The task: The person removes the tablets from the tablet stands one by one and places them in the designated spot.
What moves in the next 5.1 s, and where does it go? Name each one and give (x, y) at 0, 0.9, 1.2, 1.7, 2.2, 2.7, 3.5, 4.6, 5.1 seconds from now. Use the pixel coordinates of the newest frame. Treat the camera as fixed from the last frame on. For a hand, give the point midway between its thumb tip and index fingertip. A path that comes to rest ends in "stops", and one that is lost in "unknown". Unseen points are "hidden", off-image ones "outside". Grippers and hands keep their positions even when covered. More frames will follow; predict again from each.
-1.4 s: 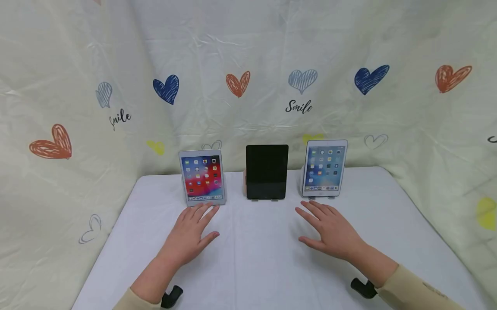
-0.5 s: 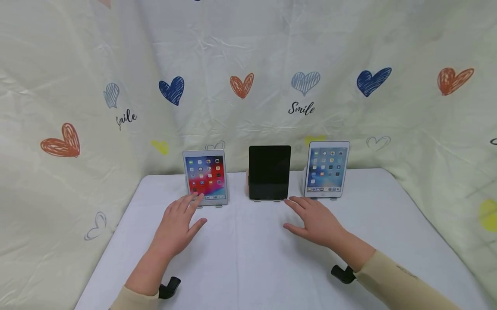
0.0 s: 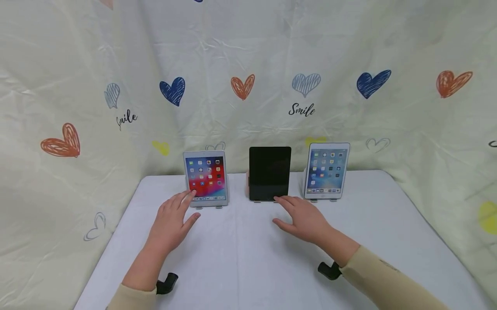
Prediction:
left hand: (204, 205) (196, 195) (194, 192) (190, 187) (189, 181) (192, 175) (192, 176) stops
right hand: (281, 211) (261, 201) (257, 198) (246, 193) (238, 186) (232, 178) stops

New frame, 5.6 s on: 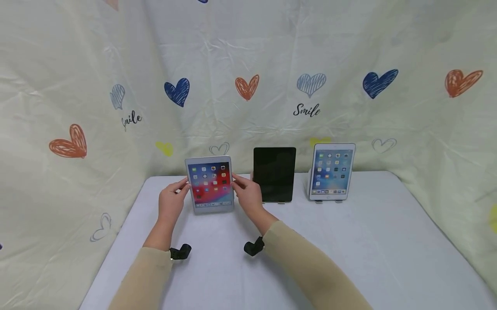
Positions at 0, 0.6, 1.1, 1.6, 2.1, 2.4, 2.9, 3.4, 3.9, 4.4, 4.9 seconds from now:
white tablet with red wallpaper: (210, 185) (213, 191) (217, 199) (216, 207) (212, 218) (209, 225) (207, 234) (207, 241) (208, 243) stops
left hand: (194, 181) (196, 187) (200, 194) (197, 201) (193, 210) (191, 217) (191, 225) (192, 231) (195, 234) stops
right hand: (238, 178) (241, 183) (246, 190) (244, 197) (240, 207) (237, 213) (235, 222) (235, 227) (235, 230) (234, 232) (234, 236)

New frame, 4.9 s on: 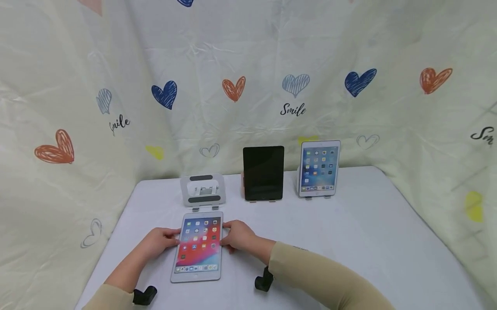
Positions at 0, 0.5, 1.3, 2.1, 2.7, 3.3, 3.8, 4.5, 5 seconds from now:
left hand: (186, 237) (185, 239) (184, 237) (200, 225) (219, 221) (233, 215) (238, 209) (244, 192) (248, 179)
right hand: (227, 236) (227, 236) (228, 234) (241, 226) (258, 221) (286, 212) (297, 205) (295, 192) (295, 183)

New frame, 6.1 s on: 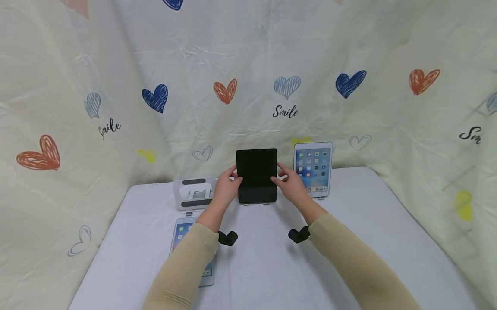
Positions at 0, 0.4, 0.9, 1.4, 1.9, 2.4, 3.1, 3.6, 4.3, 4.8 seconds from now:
black tablet: (257, 176) (257, 176) (257, 177) (257, 177) (257, 177) (256, 179) (256, 186) (258, 194) (259, 213) (261, 227)
left hand: (245, 170) (245, 171) (243, 172) (243, 172) (243, 173) (242, 174) (241, 181) (242, 187) (243, 202) (246, 216)
right hand: (281, 170) (281, 170) (282, 171) (283, 171) (284, 171) (283, 172) (284, 178) (286, 184) (288, 201) (289, 214)

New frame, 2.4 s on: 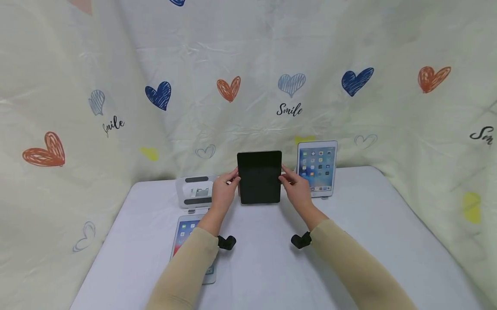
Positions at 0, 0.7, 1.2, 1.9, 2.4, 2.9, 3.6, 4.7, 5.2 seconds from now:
black tablet: (259, 177) (259, 185) (260, 193) (261, 212) (264, 226) (264, 237) stops
left hand: (244, 172) (244, 180) (245, 185) (246, 201) (248, 215) (248, 228) (250, 234) (249, 237) (249, 238)
right hand: (286, 171) (287, 177) (289, 184) (291, 200) (292, 214) (291, 224) (289, 227) stops

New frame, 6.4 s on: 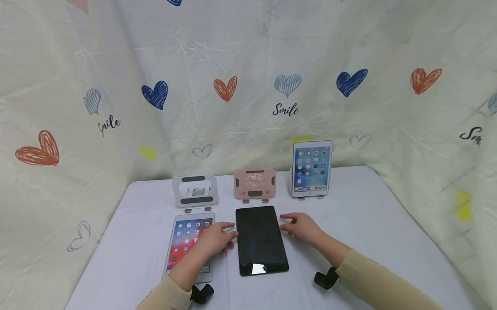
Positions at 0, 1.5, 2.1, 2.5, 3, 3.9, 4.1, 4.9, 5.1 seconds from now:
left hand: (243, 231) (266, 207) (274, 199) (284, 192) (292, 181) (301, 166) stops
right hand: (287, 224) (307, 201) (320, 191) (328, 184) (334, 175) (339, 163) stops

